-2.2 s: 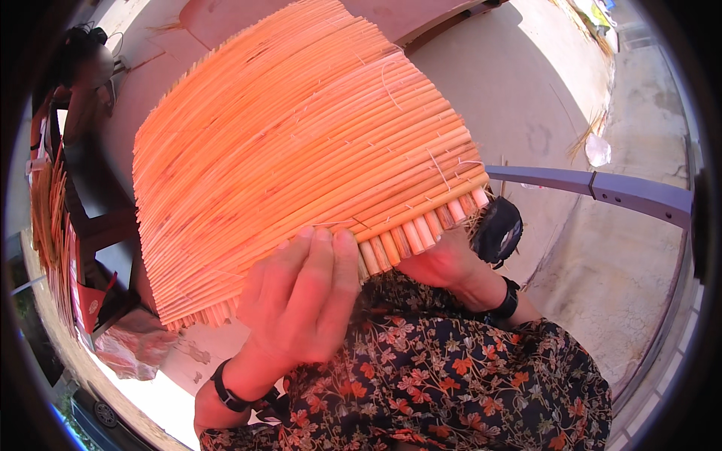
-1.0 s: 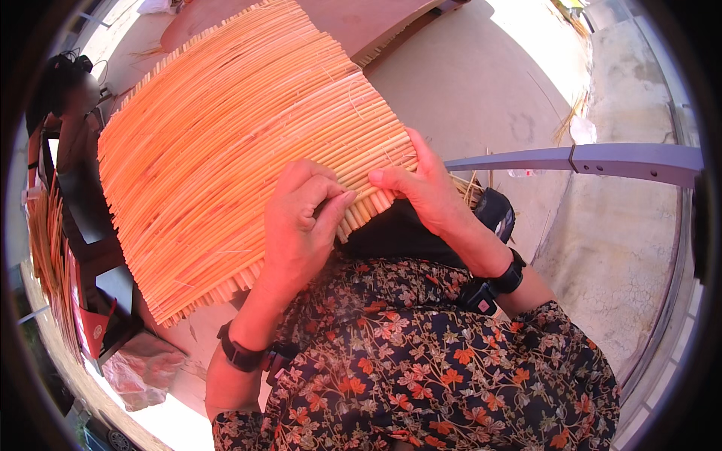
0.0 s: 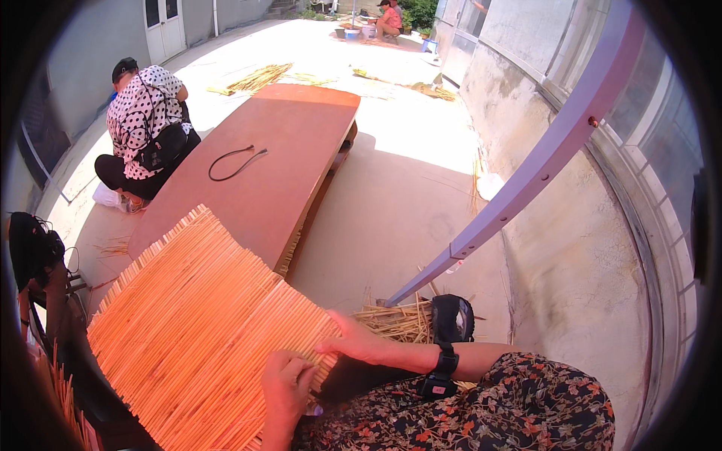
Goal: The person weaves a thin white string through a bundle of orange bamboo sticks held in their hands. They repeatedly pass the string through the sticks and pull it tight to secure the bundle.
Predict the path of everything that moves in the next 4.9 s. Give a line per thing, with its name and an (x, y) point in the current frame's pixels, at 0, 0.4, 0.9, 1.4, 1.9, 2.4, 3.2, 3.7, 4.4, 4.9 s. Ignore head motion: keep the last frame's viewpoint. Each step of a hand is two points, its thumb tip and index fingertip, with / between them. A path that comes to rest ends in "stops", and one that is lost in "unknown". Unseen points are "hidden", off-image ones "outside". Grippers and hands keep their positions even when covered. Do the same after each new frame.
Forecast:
orange bamboo stick mat: (203, 336) (206, 320) (202, 321) (203, 321) (198, 326) (197, 328) (188, 328) (200, 373) (211, 382) (214, 385)
thin white string: hidden hidden hidden hidden hidden hidden hidden (251, 378) (284, 317) (249, 413)
left hand: (313, 371)/(307, 367) (314, 365)/(306, 364) (317, 369)/(310, 369) (291, 358)/(287, 361) (289, 359)/(285, 361) (309, 362)/(300, 357) (279, 356)/(280, 354) (286, 440)/(263, 428) (262, 420)/(258, 406) (261, 429)/(258, 416)
right hand: (317, 346)/(311, 318) (318, 343)/(313, 318) (319, 346)/(314, 322) (324, 349)/(322, 322) (296, 360)/(283, 355) (251, 275)/(256, 282) (265, 329)/(268, 335) (247, 321)/(247, 327) (245, 160)/(245, 161) (257, 385)/(266, 377)

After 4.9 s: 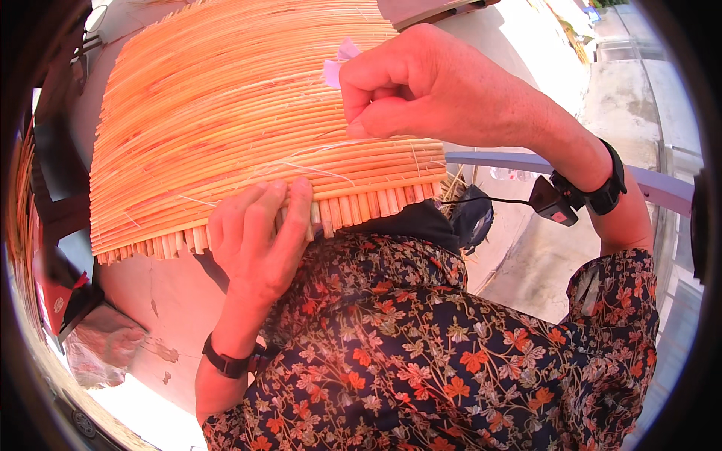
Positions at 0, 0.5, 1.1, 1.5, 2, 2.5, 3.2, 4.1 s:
orange bamboo stick mat: (265, 118) (266, 118) (265, 121) (259, 123) (260, 121) (260, 120) (260, 120) (245, 112)
thin white string: (310, 167) (358, 122) (315, 175) (337, 174) (338, 160) (341, 159) (340, 159) (333, 154)
left hand: (288, 208)/(303, 184) (289, 206)/(304, 181) (286, 206)/(306, 181) (287, 207)/(304, 181) (288, 204)/(305, 177) (291, 206)/(307, 174) (295, 207)/(308, 176) (306, 205)/(309, 164)
right hand: (363, 125)/(377, 125) (421, 51)/(406, 45) (405, 187)/(406, 185) (410, 120)/(393, 121) (405, 179)/(396, 171) (398, 181)/(408, 180) (392, 169)/(393, 174) (385, 148)/(402, 147)

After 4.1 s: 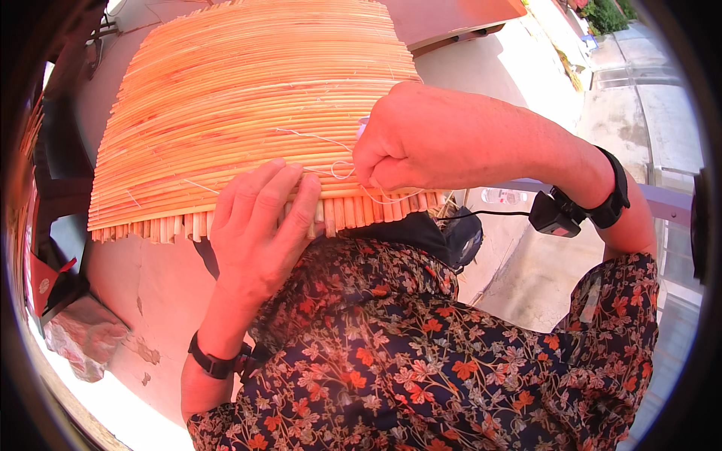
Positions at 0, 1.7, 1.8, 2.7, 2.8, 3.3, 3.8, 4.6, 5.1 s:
orange bamboo stick mat: (262, 118) (305, 215) (306, 209) (310, 213) (299, 201) (279, 192) (271, 211) (287, 209) (306, 216)
thin white string: (341, 167) hidden hidden (352, 203) (340, 193) (316, 182) (297, 198) (320, 202) (349, 195)
left hand: (308, 214)/(316, 175) (274, 395)/(252, 378) (275, 401)/(252, 382) (324, 238)/(314, 207) (315, 229)/(305, 198) (282, 215)/(280, 190) (267, 230)/(267, 207) (304, 237)/(276, 202) (290, 220)/(267, 192)
right hand: (389, 166)/(403, 168) (299, 382)/(290, 357) (300, 394)/(289, 367) (385, 198)/(382, 204) (375, 188)/(369, 193) (340, 180)/(337, 186) (324, 197)/(326, 203) (340, 196)/(336, 200) (334, 183)/(333, 188)

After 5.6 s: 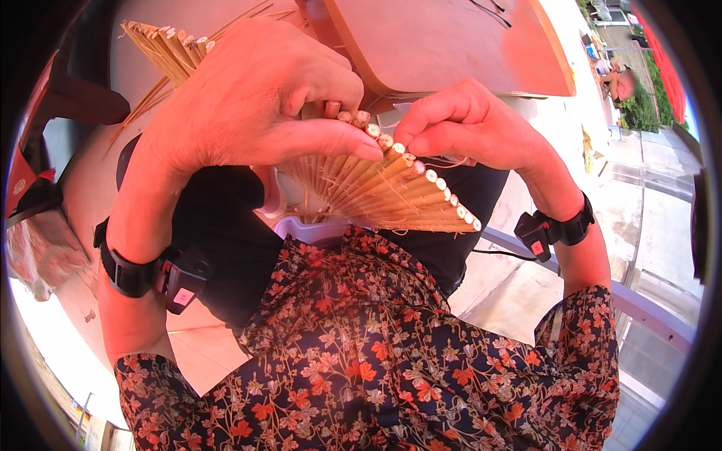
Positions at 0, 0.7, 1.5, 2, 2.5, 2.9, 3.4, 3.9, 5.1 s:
orange bamboo stick mat: (355, 180) (344, 185) (348, 195) (351, 197) (354, 195) (356, 192) (360, 191) (362, 194) (279, 144)
thin white string: (449, 162) (443, 169) (436, 178) hidden hidden hidden hidden hidden (239, 90)
left hand: (352, 153)/(332, 113) (357, 166)/(332, 117) (364, 179)/(338, 131) (370, 180)/(343, 132) (382, 178)/(342, 128) (383, 173)/(340, 123) (384, 172)/(351, 124) (380, 181)/(349, 131) (181, 141)/(168, 108)
right hand: (419, 147)/(403, 154) (406, 161)/(395, 164) (415, 161)/(400, 165) (414, 171)/(410, 174) (424, 166)/(417, 171) (430, 167)/(418, 165) (431, 167)/(423, 158) (434, 168)/(417, 159) (462, 144)/(460, 83)

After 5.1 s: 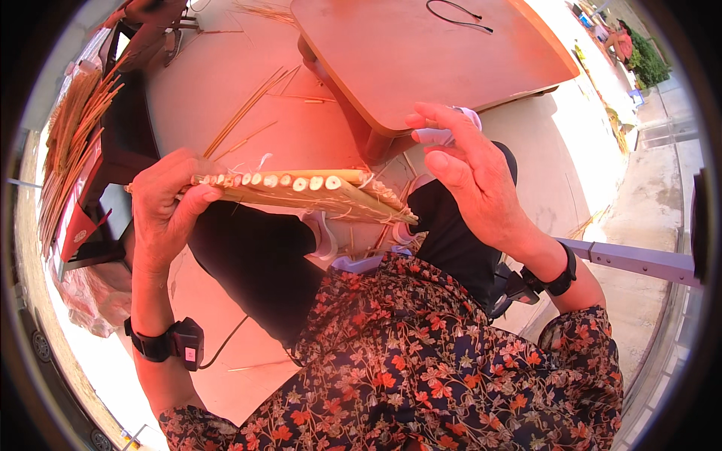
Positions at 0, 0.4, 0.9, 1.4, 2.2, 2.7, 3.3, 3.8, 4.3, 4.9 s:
orange bamboo stick mat: (296, 192) (290, 247) (352, 176) (409, 160) (441, 142) (427, 146) (411, 151) (309, 5) (274, 26) (259, 31)
thin white string: (263, 161) (201, 284) (339, 245) (421, 193) (373, 199) (383, 197) (382, 212) (333, 161) (266, 128) (264, 129)
metal sewing needle: hidden hidden hidden hidden hidden hidden hidden (443, 129) (261, 110) (242, 87)
left hand: (232, 196)/(220, 177) (239, 395)/(153, 300) (370, 292)/(348, 255) (400, 226)/(421, 204) (398, 205)/(418, 193) (404, 217)/(411, 200) (400, 220)/(405, 204) (253, 101)/(229, 94) (164, 104)/(179, 101) (156, 128)/(174, 112)
right hand: (425, 163)/(416, 115) (374, 206)/(368, 169) (439, 143)/(449, 107) (427, 231)/(435, 200) (421, 221)/(426, 199) (480, 185)/(464, 173) (451, 193)/(446, 190) (461, 150)/(455, 149) (304, 137)/(303, 129) (290, 131)/(267, 106)

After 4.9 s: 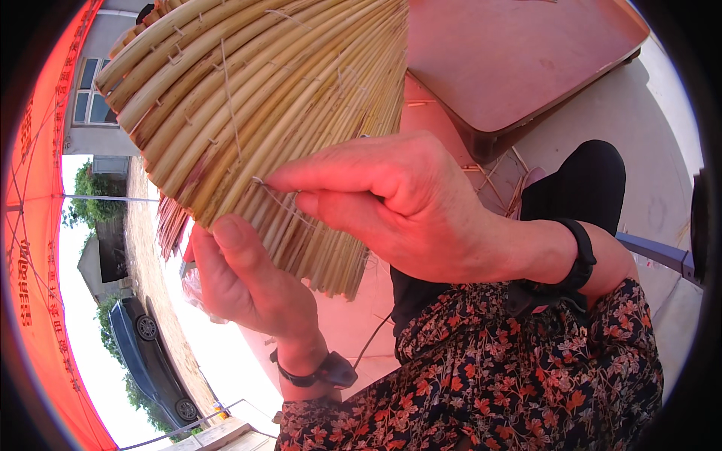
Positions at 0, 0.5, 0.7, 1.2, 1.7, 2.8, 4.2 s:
orange bamboo stick mat: (271, 113) (268, 115) (272, 115) (281, 111) (470, 174) (475, 218) (465, 211)
thin white string: (288, 209) (290, 215) (293, 215) (360, 248) (459, 229) (476, 284) (468, 267)
metal sewing needle: (261, 182) (263, 187) (267, 187) (278, 188) hidden hidden hidden
left hand: (213, 223)/(233, 192) (212, 224)/(234, 194) (214, 223)/(234, 191) (226, 224)/(251, 197) (474, 282)/(448, 246) (442, 308)/(454, 299) (459, 313)/(448, 282)
right hand: (309, 205)/(286, 189) (322, 205)/(316, 207) (327, 203)/(321, 203) (333, 202)/(307, 190) (490, 266)/(480, 246) (520, 275)/(513, 244) (540, 295)/(535, 263)

